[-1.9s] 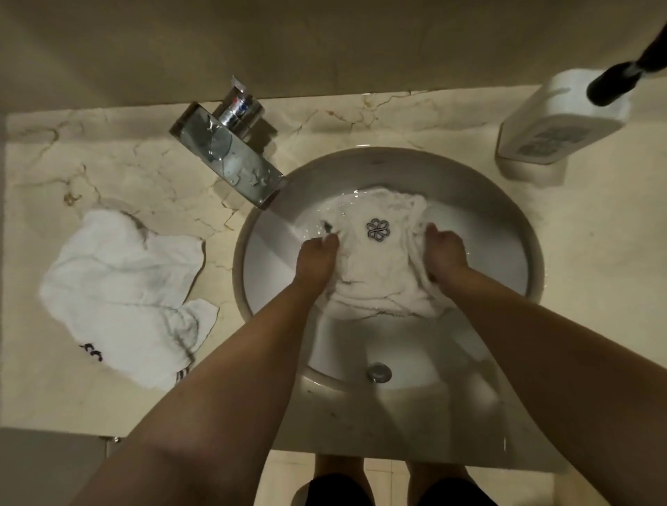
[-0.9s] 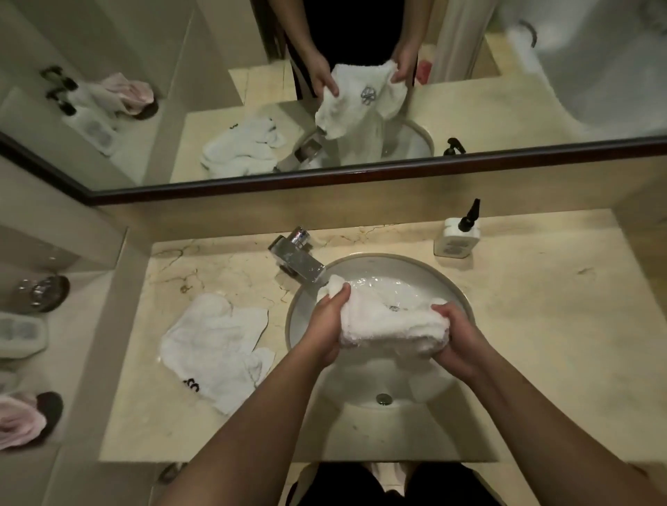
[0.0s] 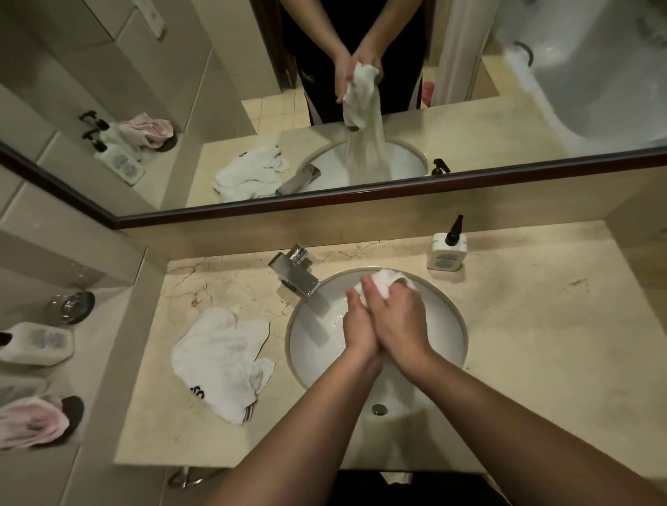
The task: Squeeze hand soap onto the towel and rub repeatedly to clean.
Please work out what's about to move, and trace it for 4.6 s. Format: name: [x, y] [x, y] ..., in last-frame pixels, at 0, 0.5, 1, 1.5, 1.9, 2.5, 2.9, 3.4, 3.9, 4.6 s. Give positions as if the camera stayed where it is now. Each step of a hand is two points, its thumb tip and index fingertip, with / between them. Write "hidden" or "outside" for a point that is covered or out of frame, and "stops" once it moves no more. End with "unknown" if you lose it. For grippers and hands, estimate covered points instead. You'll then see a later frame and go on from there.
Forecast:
white towel with flower emblem: [384, 284] [407, 311] [401, 317] [389, 304] [404, 337] [417, 343] [404, 343] [409, 335] [405, 300] [405, 329]
left hand: [361, 286]/[388, 307] [374, 284]/[378, 302] [383, 297]/[412, 309] [363, 294]/[383, 307] [393, 302]/[412, 317] [398, 307]/[418, 319] [390, 303]/[409, 319] [392, 304]/[412, 315] [387, 303]/[402, 314] [389, 298]/[406, 307]
right hand: [366, 275]/[376, 300] [421, 277]/[419, 299] [396, 282]/[398, 308] [375, 297]/[381, 317] [394, 291]/[396, 314] [402, 291]/[403, 313] [397, 296]/[395, 312] [397, 289]/[395, 307] [394, 296]/[395, 317] [402, 282]/[397, 300]

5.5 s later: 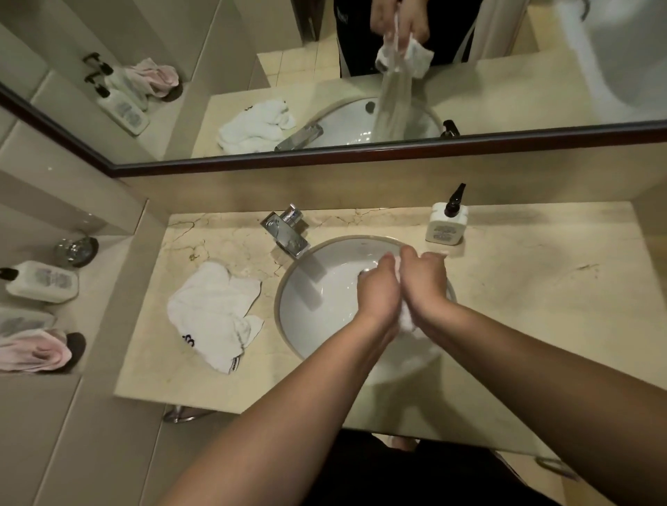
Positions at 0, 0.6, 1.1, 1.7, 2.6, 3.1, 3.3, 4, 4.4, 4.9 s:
white towel with flower emblem: [403, 303] [390, 303] [364, 283] [361, 309] [362, 297] [363, 296] [371, 282] [353, 276] [353, 258] [359, 277]
left hand: [386, 260]/[402, 274] [375, 259]/[392, 274] [360, 267]/[376, 283] [348, 274]/[342, 285] [332, 287]/[344, 291] [337, 268]/[339, 282] [338, 263]/[340, 273] [333, 260]/[354, 278] [333, 260]/[351, 274] [344, 255]/[359, 270]
right hand: [405, 247]/[401, 262] [394, 251]/[392, 265] [369, 258]/[368, 284] [376, 286]/[383, 298] [394, 284]/[390, 294] [392, 282]/[389, 288] [399, 270]/[397, 278] [348, 264]/[349, 294] [345, 249]/[344, 273] [365, 251]/[358, 272]

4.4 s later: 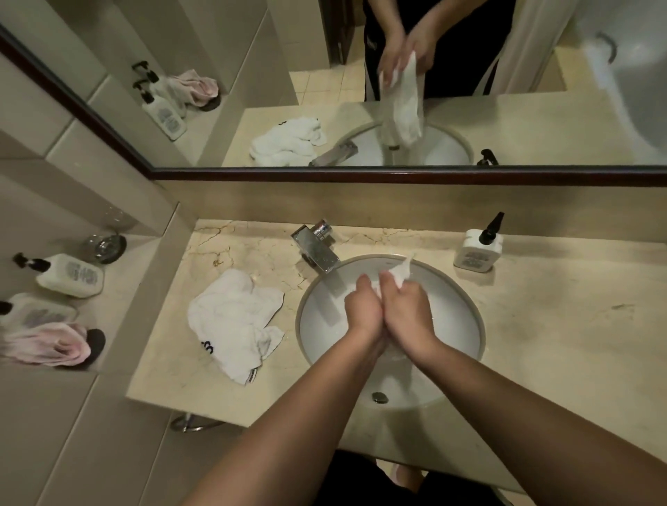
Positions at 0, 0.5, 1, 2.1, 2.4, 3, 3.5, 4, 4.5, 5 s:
white towel with flower emblem: [392, 279] [397, 298] [386, 288] [403, 323] [395, 332] [406, 292] [399, 317] [392, 299] [402, 318] [391, 316]
left hand: [369, 279]/[387, 294] [383, 274]/[396, 291] [358, 279]/[372, 289] [387, 279]/[402, 296] [382, 281]/[396, 296] [371, 283]/[384, 295] [385, 287]/[404, 297] [368, 292]/[380, 304] [391, 281]/[404, 297] [384, 287]/[394, 301]
right hand: [386, 269]/[382, 293] [405, 272]/[395, 293] [371, 272]/[368, 296] [404, 258]/[398, 283] [391, 262]/[387, 287] [379, 277]/[379, 299] [400, 266]/[394, 291] [377, 290]/[380, 314] [413, 266]/[400, 294] [397, 273]/[395, 300]

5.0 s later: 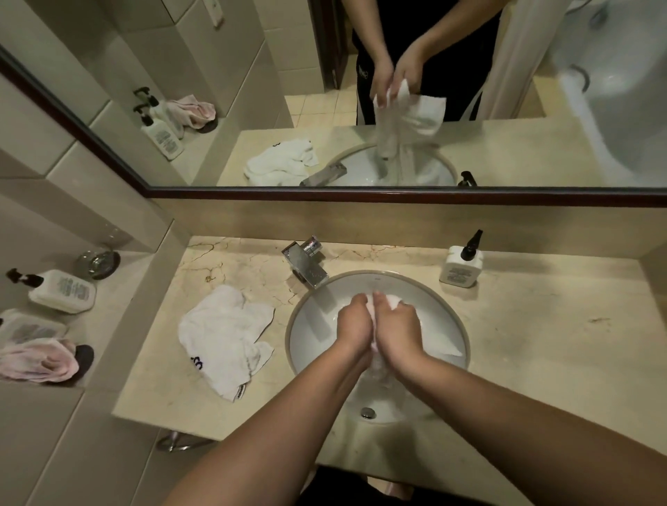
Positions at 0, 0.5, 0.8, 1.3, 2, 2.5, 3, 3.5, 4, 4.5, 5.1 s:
white towel with flower emblem: [374, 329] [382, 342] [376, 347] [376, 333] [375, 331] [379, 346] [382, 320] [391, 344] [376, 322] [384, 304] [376, 314]
left hand: [368, 301]/[377, 314] [372, 301]/[377, 317] [339, 322]/[336, 326] [353, 340]/[337, 334] [339, 332]/[346, 331] [361, 318]/[365, 333] [358, 287]/[363, 306] [373, 287]/[389, 308] [344, 275]/[362, 294] [355, 261]/[372, 282] [360, 286]/[362, 288]
right hand: [380, 287]/[379, 314] [388, 298]/[394, 314] [405, 326]/[418, 325] [398, 337]/[414, 335] [403, 324]/[402, 333] [395, 338]/[394, 354] [404, 304]/[405, 305] [387, 277]/[381, 307] [378, 277]/[378, 308] [393, 260]/[387, 285] [389, 266]/[381, 289]

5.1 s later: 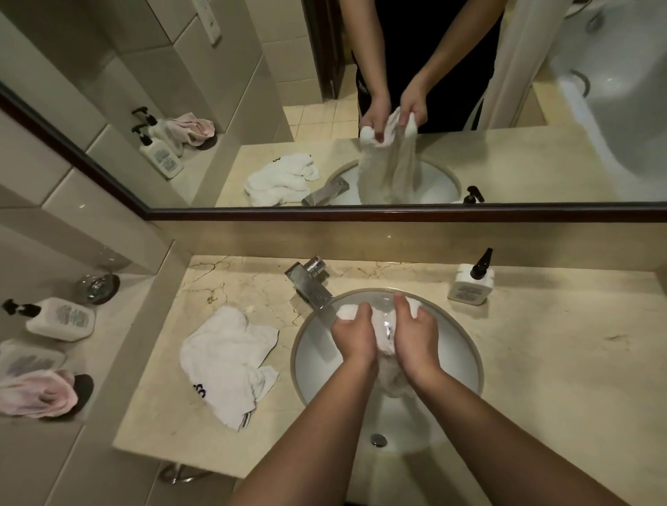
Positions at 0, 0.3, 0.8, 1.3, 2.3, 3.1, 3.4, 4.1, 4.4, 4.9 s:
white towel with flower emblem: [386, 342] [387, 357] [393, 365] [380, 370] [399, 356] [385, 351] [389, 353] [384, 365] [378, 348] [380, 345]
left hand: [368, 312]/[370, 315] [376, 299]/[391, 312] [386, 307]/[392, 320] [365, 305]/[371, 312] [387, 309]/[396, 322] [373, 301]/[383, 309] [388, 307]/[393, 318] [379, 303]/[390, 314] [375, 302]/[383, 311] [373, 301]/[380, 311]
right hand: [398, 292]/[390, 316] [390, 283]/[387, 318] [389, 304]/[381, 324] [374, 309]/[373, 331] [401, 300]/[398, 319] [386, 309]/[380, 331] [394, 303]/[386, 325] [386, 296]/[376, 316] [381, 294]/[373, 317] [386, 293]/[376, 312]

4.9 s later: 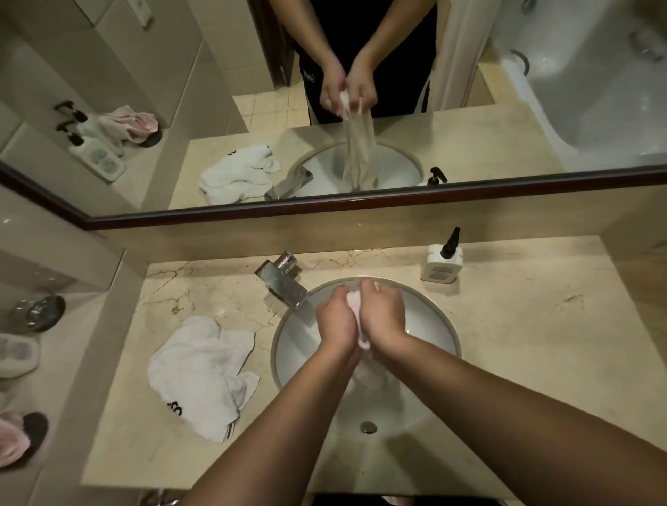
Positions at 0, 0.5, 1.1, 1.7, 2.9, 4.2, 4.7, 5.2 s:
white towel with flower emblem: [363, 336] [365, 334] [356, 345] [356, 336] [365, 337] [376, 313] [357, 292] [359, 286]
left hand: [350, 292]/[359, 301] [356, 295]/[366, 304] [346, 299]/[358, 310] [312, 326]/[316, 323] [334, 312]/[339, 328] [355, 281]/[360, 301] [353, 276]/[356, 295] [348, 264]/[360, 291]
right hand: [363, 283]/[355, 304] [369, 276]/[361, 296] [357, 293]/[348, 312] [392, 309]/[395, 313] [394, 318]/[396, 327] [383, 285]/[383, 294] [361, 284]/[356, 306] [359, 260]/[358, 283]

